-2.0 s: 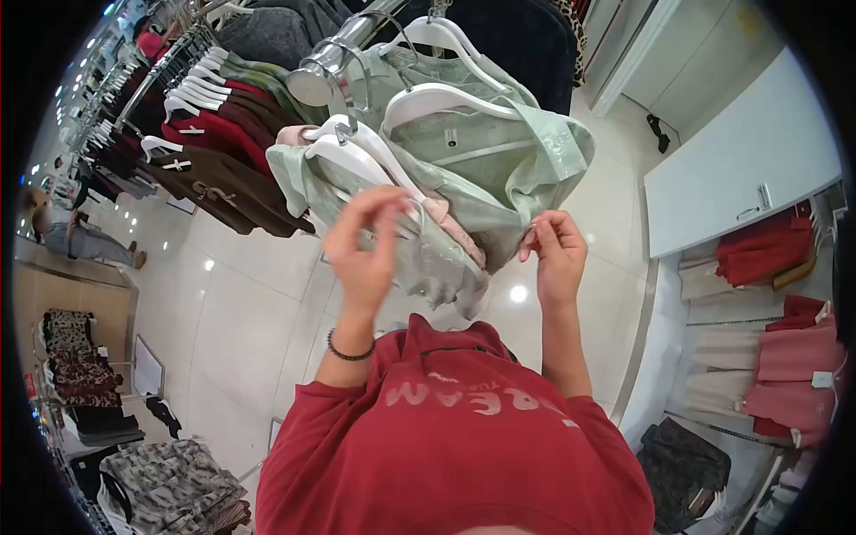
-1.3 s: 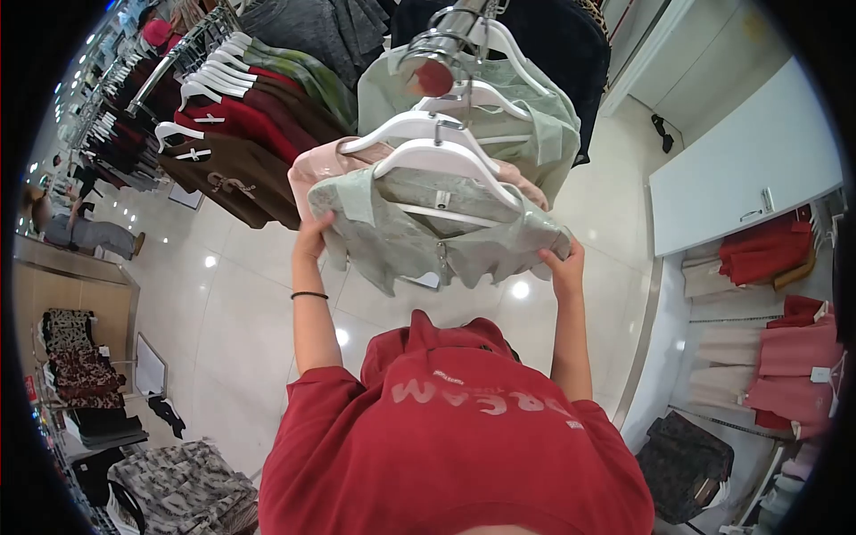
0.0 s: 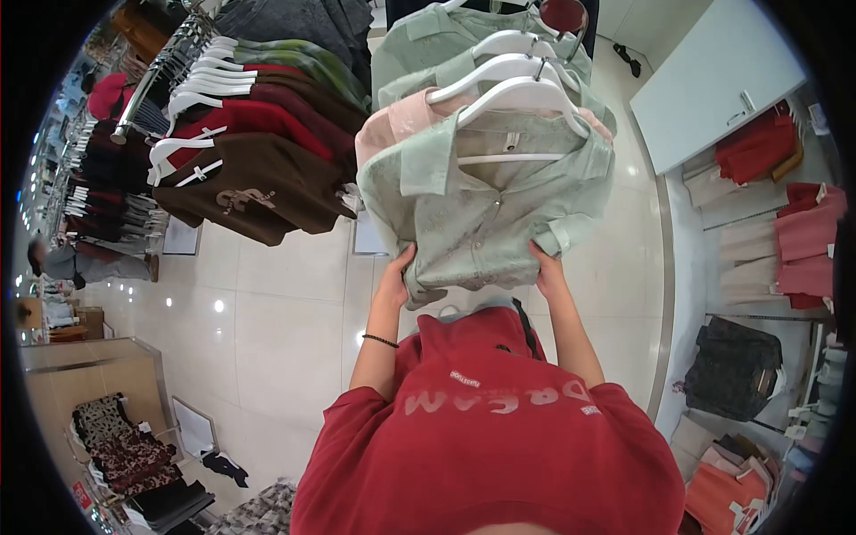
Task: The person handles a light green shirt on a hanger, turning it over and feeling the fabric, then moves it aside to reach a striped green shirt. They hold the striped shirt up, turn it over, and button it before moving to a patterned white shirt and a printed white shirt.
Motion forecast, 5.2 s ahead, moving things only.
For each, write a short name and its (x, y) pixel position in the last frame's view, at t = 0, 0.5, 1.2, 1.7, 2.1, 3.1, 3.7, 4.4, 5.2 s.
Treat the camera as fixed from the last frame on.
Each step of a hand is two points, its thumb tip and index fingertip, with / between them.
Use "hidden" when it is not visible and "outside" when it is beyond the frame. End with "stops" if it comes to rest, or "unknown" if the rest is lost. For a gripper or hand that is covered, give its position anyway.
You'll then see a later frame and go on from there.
left hand: (413, 248)/(424, 243) (432, 263)/(436, 240) (442, 253)/(433, 232) (434, 296)/(428, 292) (424, 316)/(414, 316) (355, 245)/(370, 248) (333, 249)/(345, 250) (407, 259)/(397, 248) (364, 247)/(374, 251)
right hand: (531, 245)/(534, 234) (503, 287)/(507, 263) (487, 302)/(484, 290) (501, 314)/(503, 299) (521, 315)/(526, 312) (599, 239)/(589, 237) (594, 223)/(587, 222) (570, 252)/(575, 242) (594, 248)/(592, 253)

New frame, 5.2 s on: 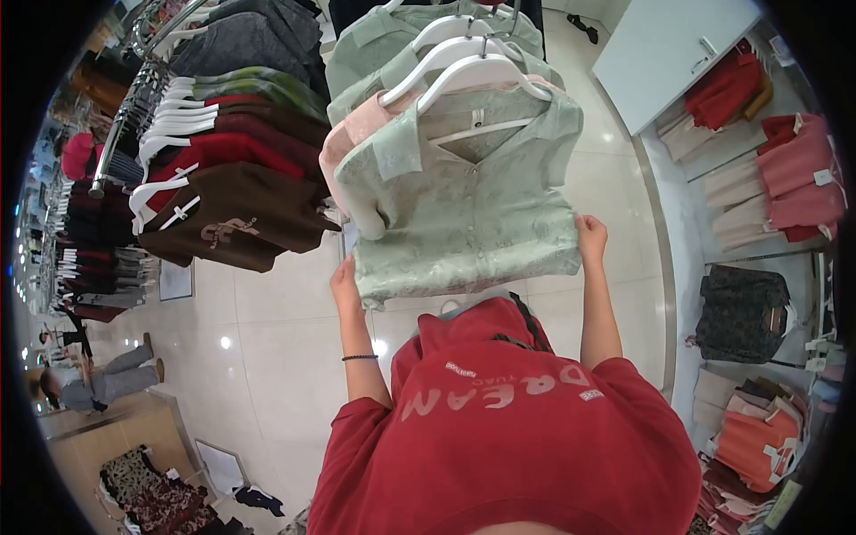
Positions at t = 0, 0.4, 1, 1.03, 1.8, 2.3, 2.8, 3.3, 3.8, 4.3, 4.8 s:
light green collared shirt on white hanger: (464, 201) (452, 182) (455, 177) (455, 177) (460, 181) (461, 188) (458, 180) (456, 175) (448, 193) (437, 187) (449, 168)
left hand: (349, 256)/(360, 258) (432, 234)/(430, 218) (423, 235)/(423, 207) (421, 235)/(421, 207) (410, 222)/(409, 183) (481, 267)/(467, 260) (467, 264)/(456, 261) (463, 248)/(452, 219) (378, 222)/(394, 217) (329, 212)/(350, 212) (406, 238)/(402, 227)
right hand: (578, 216)/(578, 221) (523, 232)/(531, 214) (451, 290)/(477, 217) (450, 289)/(476, 223) (489, 255)/(479, 255) (490, 259)/(483, 268) (488, 241)/(487, 259) (479, 241)/(478, 256) (523, 202)/(515, 209) (525, 169)/(507, 176) (485, 175)/(482, 188)

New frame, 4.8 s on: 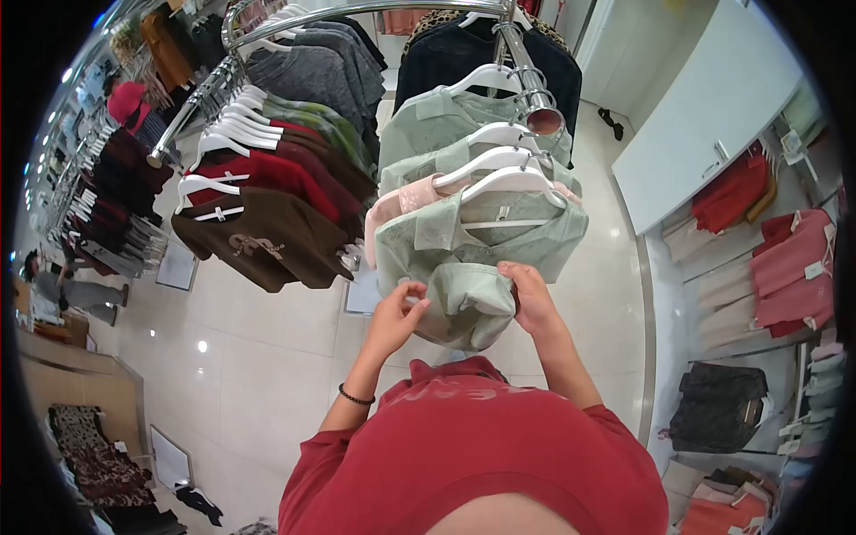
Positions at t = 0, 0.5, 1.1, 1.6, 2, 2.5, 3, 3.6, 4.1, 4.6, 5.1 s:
light green collared shirt on white hanger: (475, 254) (479, 247) (484, 261) (474, 275) (451, 279) (464, 251) (473, 249) (478, 253) (480, 247) (482, 256) (485, 265)
left hand: (426, 302)/(424, 292) (476, 303)/(476, 301) (472, 297)/(470, 300) (430, 325)/(427, 329) (382, 313)/(385, 313) (461, 306)/(460, 300) (478, 329)/(480, 323) (466, 313)/(457, 298) (493, 335)/(477, 302) (456, 296)/(455, 288) (448, 306)/(451, 295)
right hand: (502, 266)/(497, 276) (501, 279)/(505, 296) (510, 304)/(506, 302) (555, 284)/(554, 282) (540, 266)/(539, 265) (468, 305)/(469, 285) (489, 281)/(504, 276) (497, 287)/(513, 281) (483, 290)/(483, 283) (514, 278)/(506, 264) (563, 272)/(556, 263)

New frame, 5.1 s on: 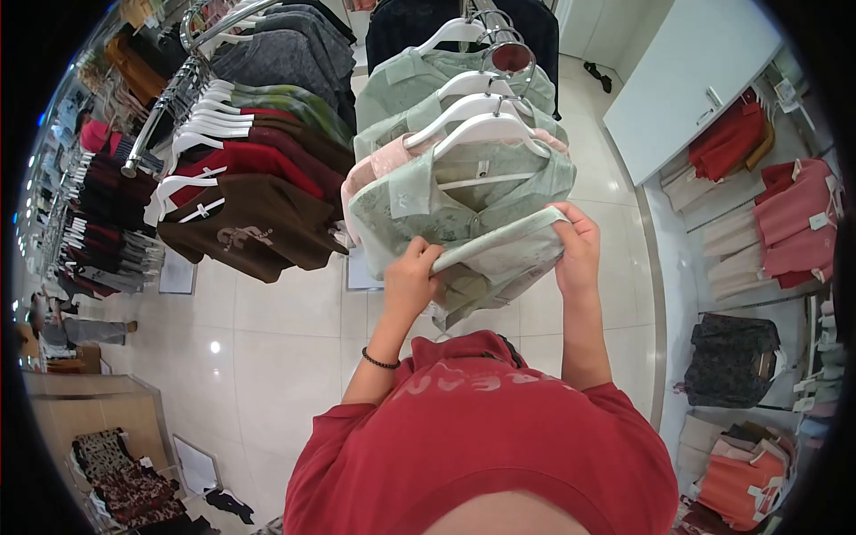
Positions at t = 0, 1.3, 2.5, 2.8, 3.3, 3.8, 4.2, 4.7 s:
light green collared shirt on white hanger: (468, 221) (476, 237) (458, 213) (438, 202) (471, 192) (448, 181) (415, 155) (435, 138)
pale pink shirt on white hanger: (383, 160) (383, 160) (383, 160) (383, 160) (403, 157) (388, 186) (383, 179) (395, 162)
light green collared shirt on white hanger: (412, 123) (412, 123) (412, 123) (412, 123) (412, 123) (416, 126) (397, 160) (401, 158)
light green floral shirt on white hanger: (428, 80) (428, 80) (428, 80) (428, 80) (428, 80) (428, 80) (428, 80) (436, 99)
left hand: (436, 268)/(438, 256) (364, 236)/(380, 238) (384, 241)/(377, 236) (354, 176)/(341, 164) (423, 190)/(409, 171) (389, 140)/(382, 117) (408, 156)/(410, 143) (399, 88)/(390, 64)
right hand: (552, 220)/(543, 210) (611, 212)/(607, 209) (470, 286)/(471, 280) (458, 252)/(459, 249) (450, 196)/(449, 190) (402, 161)/(403, 141) (396, 162)/(398, 119) (404, 128)/(409, 106)

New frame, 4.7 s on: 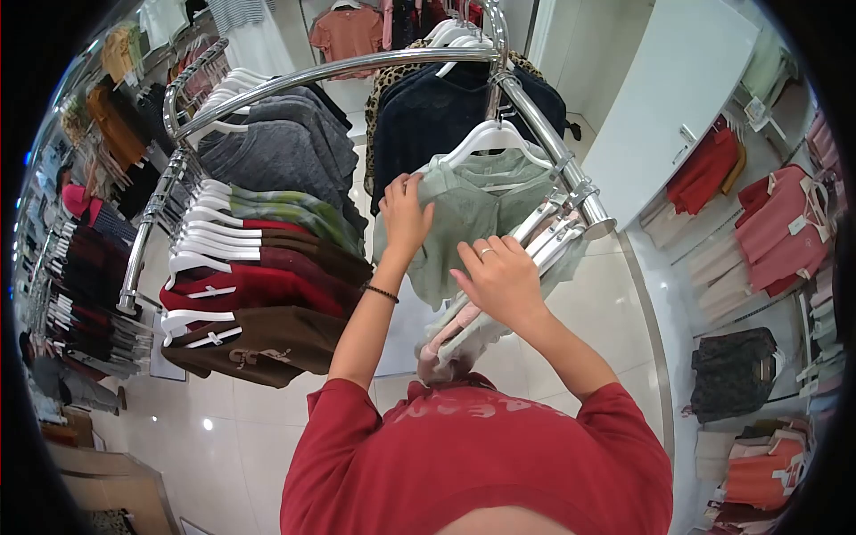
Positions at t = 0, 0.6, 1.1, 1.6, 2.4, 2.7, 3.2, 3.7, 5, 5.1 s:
light green collared shirt on white hanger: (515, 301) (509, 300) (512, 302) (519, 297) (527, 299) (531, 294) (483, 335) stops
pale pink shirt on white hanger: (464, 317) (447, 297) (451, 307) (456, 306) (442, 313) (454, 304) (421, 300) stops
light green collared shirt on white hanger: (457, 301) (458, 255) (437, 293) (441, 289) (484, 237) (480, 240) (413, 283) stops
light green floral shirt on white hanger: (468, 214) (460, 200) (479, 207) (465, 229) (363, 299) (335, 351) (364, 347) (398, 340) (489, 334) (492, 316)
left hand: (430, 204)/(420, 177) (449, 264)/(446, 250) (471, 174)/(457, 164) (487, 183)/(465, 185) (353, 258)/(312, 274) (284, 311)/(255, 310) (220, 221)/(219, 237) (250, 221)/(246, 232) (311, 336)/(317, 332) (309, 351)/(318, 350)
right hand: (463, 273)/(469, 250) (455, 260)/(466, 235) (458, 265)/(468, 255) (463, 266)/(470, 251) (462, 263)/(481, 246) (460, 286)/(463, 253) (482, 425)/(463, 387) (589, 344)/(590, 342) (638, 257)/(643, 242) (638, 255)/(641, 242)

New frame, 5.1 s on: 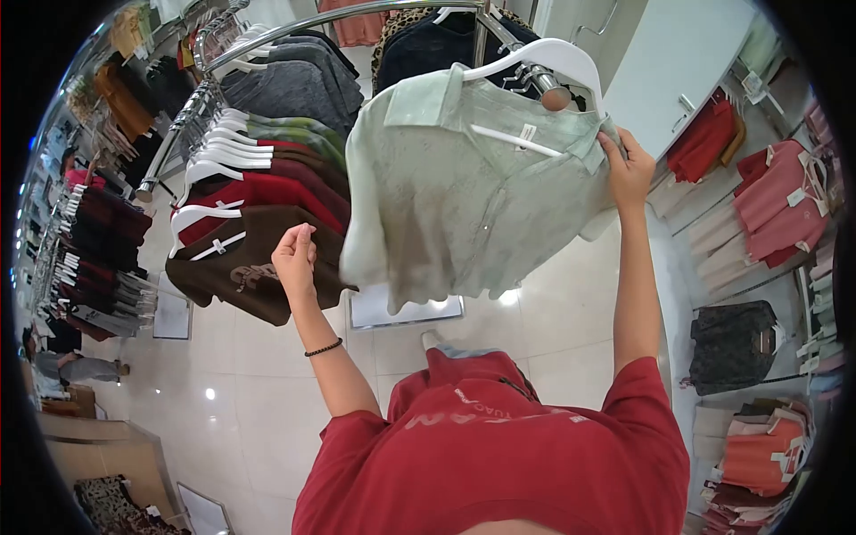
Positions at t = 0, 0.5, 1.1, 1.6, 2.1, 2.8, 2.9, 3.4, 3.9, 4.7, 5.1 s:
light green floral shirt on white hanger: (475, 201) (466, 196) (465, 242) (489, 344) (465, 406) (215, 331) (204, 321) (219, 292) (235, 258) (266, 260) (264, 257)
left hand: (305, 226)/(313, 229) (379, 255)/(369, 234) (256, 283)/(232, 264) (291, 344)/(280, 325) (355, 351)/(349, 314) (161, 277)/(158, 270) (158, 275)/(155, 271) (183, 251)/(180, 248) (193, 238)/(196, 236) (216, 302)/(216, 303) (192, 306)/(195, 306)
right hand: (600, 134)/(604, 126) (579, 142)/(586, 131) (620, 158)/(625, 146) (632, 271)/(644, 262) (589, 339)/(612, 319) (226, 251)/(238, 230) (216, 248)/(226, 228) (232, 230)/(239, 218) (272, 205)/(286, 191) (355, 264)/(361, 267) (383, 249)/(387, 254)

